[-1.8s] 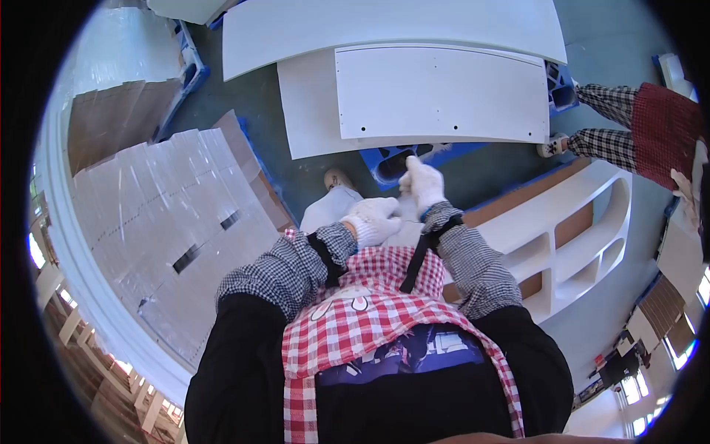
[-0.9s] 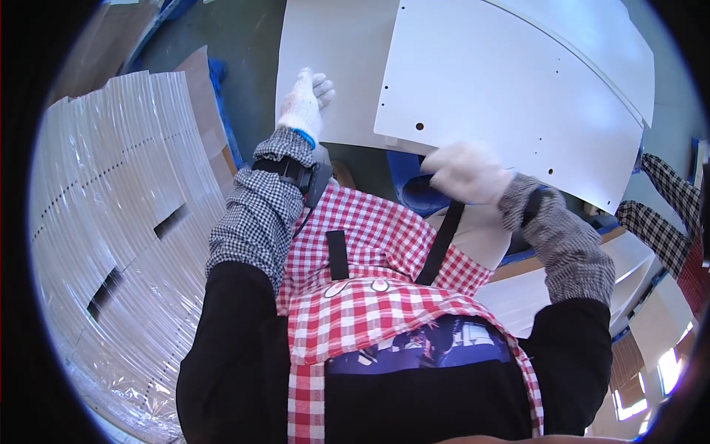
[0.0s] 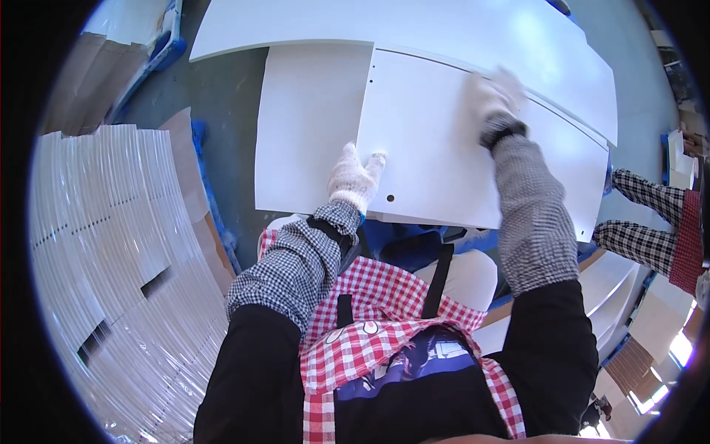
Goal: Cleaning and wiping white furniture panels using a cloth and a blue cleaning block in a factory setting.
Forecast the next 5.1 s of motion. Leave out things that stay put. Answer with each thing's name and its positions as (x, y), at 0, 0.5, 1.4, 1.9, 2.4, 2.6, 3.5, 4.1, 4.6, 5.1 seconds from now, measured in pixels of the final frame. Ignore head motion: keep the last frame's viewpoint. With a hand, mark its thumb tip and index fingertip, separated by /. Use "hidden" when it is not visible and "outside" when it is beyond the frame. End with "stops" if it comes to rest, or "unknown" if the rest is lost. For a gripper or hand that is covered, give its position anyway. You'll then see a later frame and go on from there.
white panel with groove and drilled holes: (483, 144) (483, 144) (483, 144) (483, 144) (526, 145) (530, 145) (579, 166) hidden hidden hidden
left hand: (379, 154)/(356, 147) (371, 148)/(342, 138) (340, 128)/(323, 127) (355, 131)/(338, 119) (430, 143)/(393, 109) (450, 152)/(411, 113) (416, 162)/(399, 126) unknown
right hand: (474, 81)/(487, 79) (457, 123)/(465, 98) (571, 194)/(586, 189) (524, 207)/(541, 185) (570, 189)/(586, 186) (546, 185)/(566, 177) (484, 167)/(481, 172) (335, 359)/(376, 365) unknown

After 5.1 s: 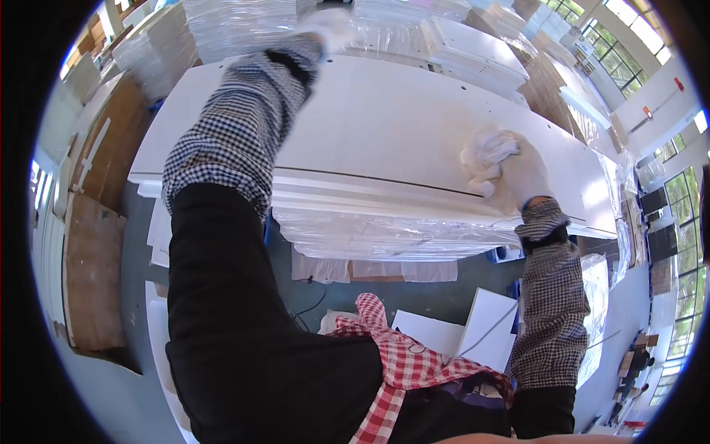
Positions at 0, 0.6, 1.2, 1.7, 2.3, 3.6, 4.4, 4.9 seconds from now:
white cloth: (488, 159) (449, 157) (504, 212) (407, 381) (384, 387) (389, 379) (390, 419) outside
blue cleaning block: (268, 54) (281, 54) (442, 23) (458, 290) (410, 331) (447, 326) (415, 366) (415, 368)
left hand: (359, 31)/(346, 33) (271, 52)/(266, 53) (449, 54)/(470, 59) (465, 310)/(466, 312) (410, 348)/(407, 347) (453, 341)/(446, 341) (413, 375)/(430, 375) (414, 378)/(430, 380)
right hand: (501, 151)/(501, 132) (454, 173)/(461, 132) (499, 223)/(499, 213) (389, 380)/(393, 379) (390, 390)/(393, 387) (380, 386)/(393, 378) (386, 414)/(408, 412) outside

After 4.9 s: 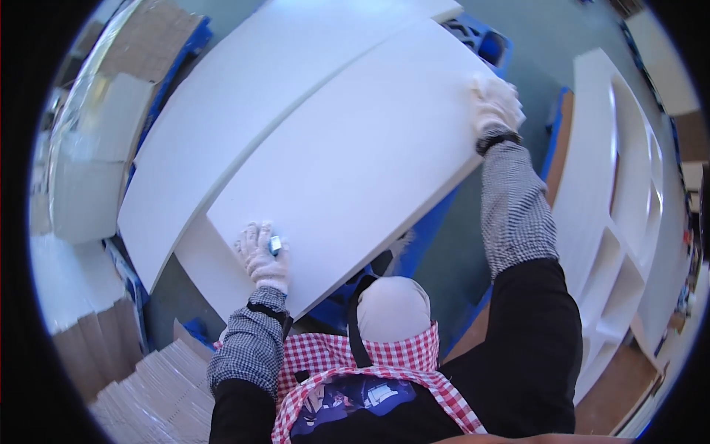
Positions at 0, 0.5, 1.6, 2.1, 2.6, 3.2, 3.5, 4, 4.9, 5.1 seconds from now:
white panel with groove and drilled holes: (361, 155) (361, 155) (315, 206) (326, 197) (333, 210) (322, 178) (309, 173) (286, 155) (270, 174) (298, 234)
white cloth: (488, 98) (501, 101) (409, 96) (359, 203) (469, 226) (412, 157) (368, 180) (372, 154) (388, 123) (439, 194)
blue cleaning block: (275, 244) (263, 245) (278, 249) (229, 235) (184, 198) (178, 216) (165, 218) (140, 222) (152, 289) (171, 304)
left hand: (282, 244)/(266, 224) (270, 242)/(256, 222) (281, 249)/(270, 225) (236, 234)/(221, 225) (196, 195)/(191, 205) (186, 208)/(196, 209) (186, 212)/(197, 211) (143, 210)/(160, 210) (160, 267)/(158, 260) (172, 300)/(181, 290)
right hand: (476, 78)/(493, 82) (494, 94)/(508, 101) (392, 90)/(412, 84) (359, 230)/(346, 202) (456, 234)/(470, 198) (412, 166)/(423, 154) (359, 195)/(379, 165) (360, 168)/(385, 136) (331, 89)/(342, 43) (380, 137)/(391, 105)

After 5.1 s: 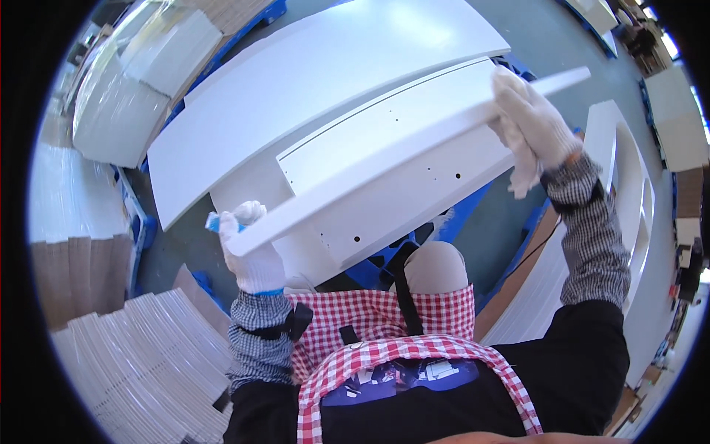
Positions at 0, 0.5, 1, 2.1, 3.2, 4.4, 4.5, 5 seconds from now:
white panel with groove and drilled holes: (399, 161) (428, 208) (413, 167) (395, 168) stops
white cloth: (516, 144) (516, 223) (463, 217) (440, 117) (333, 220) (381, 170) stops
blue cleaning block: (214, 223) (277, 253) (304, 221) (244, 194) (259, 202) (292, 142) (270, 156) (303, 139)
left hand: (216, 219)/(234, 208) (302, 266)/(304, 247) (317, 229)/(316, 226) (251, 198)/(260, 205) (247, 203)/(243, 197) (301, 140)/(301, 135) (275, 154)/(274, 149) (305, 139)/(302, 129)
right hand: (492, 94)/(486, 84) (522, 190)/(525, 176) (471, 188)/(478, 181) (431, 113)/(434, 110) (344, 236)/(321, 219) (388, 193)/(378, 167) stops

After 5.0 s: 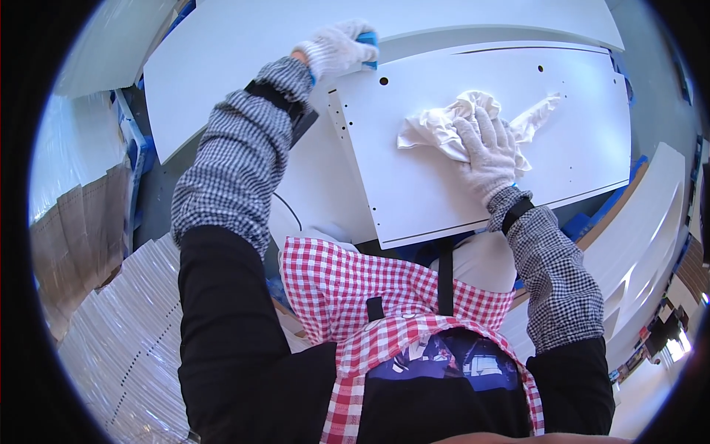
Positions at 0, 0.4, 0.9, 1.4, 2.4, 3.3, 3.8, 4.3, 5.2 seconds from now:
white cloth: (457, 125) (455, 126) (456, 125) (458, 123) (457, 120) (455, 121) (455, 113) (588, 143) (628, 140)
blue cleaning block: (368, 50) (376, 48) (355, 44) (276, 61) (316, 51) (331, 52) (332, 130) (413, 128) (435, 97)
left hand: (373, 52)/(368, 36) (380, 50)/(376, 34) (343, 37)/(351, 40) (258, 65)/(270, 60) (319, 48)/(304, 38) (336, 49)/(323, 38) (312, 111)/(341, 120) (401, 103)/(421, 125) (424, 79)/(431, 93)
right hand: (459, 154)/(458, 119) (456, 155)/(457, 120) (455, 153)/(454, 119) (459, 150)/(461, 118) (454, 149)/(456, 114) (456, 151)/(456, 114) (452, 143)/(453, 107) (571, 135)/(590, 125) (626, 127)/(634, 130)

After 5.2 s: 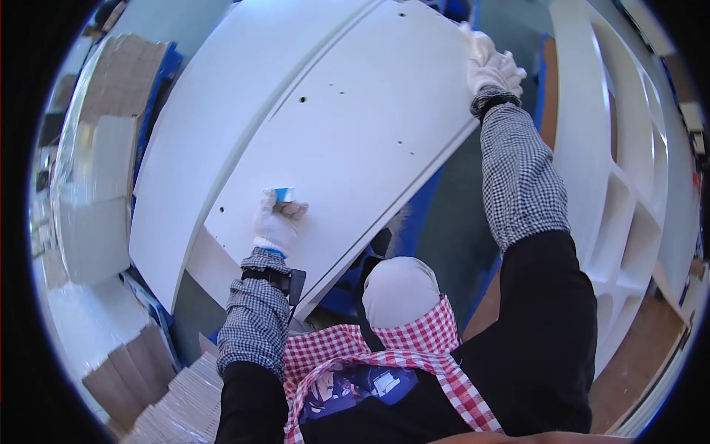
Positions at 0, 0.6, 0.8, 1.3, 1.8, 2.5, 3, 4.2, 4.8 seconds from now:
white cloth: (488, 58) (435, 21) (413, 10) (414, 122) (497, 123) (341, 150) (320, 287) (316, 270) (320, 271)
blue cleaning block: (283, 195) (294, 199) (293, 202) (293, 202) (280, 196) (197, 264) (204, 254) (224, 232) (225, 231)
left hand: (266, 191)/(278, 195) (275, 195)/(285, 197) (277, 195)/(287, 197) (276, 197)/(287, 200) (269, 184)/(285, 188) (192, 269)/(204, 263) (195, 264)/(209, 257) (211, 237)/(226, 229) (213, 235)/(229, 229)
right hand: (471, 51)/(487, 43) (333, 55)/(328, 51) (417, 15)/(415, 13) (400, 151)/(394, 113) (513, 121)/(509, 115) (336, 165)/(335, 129) (325, 296)/(301, 300) (313, 306)/(302, 306) (327, 300)/(314, 297)

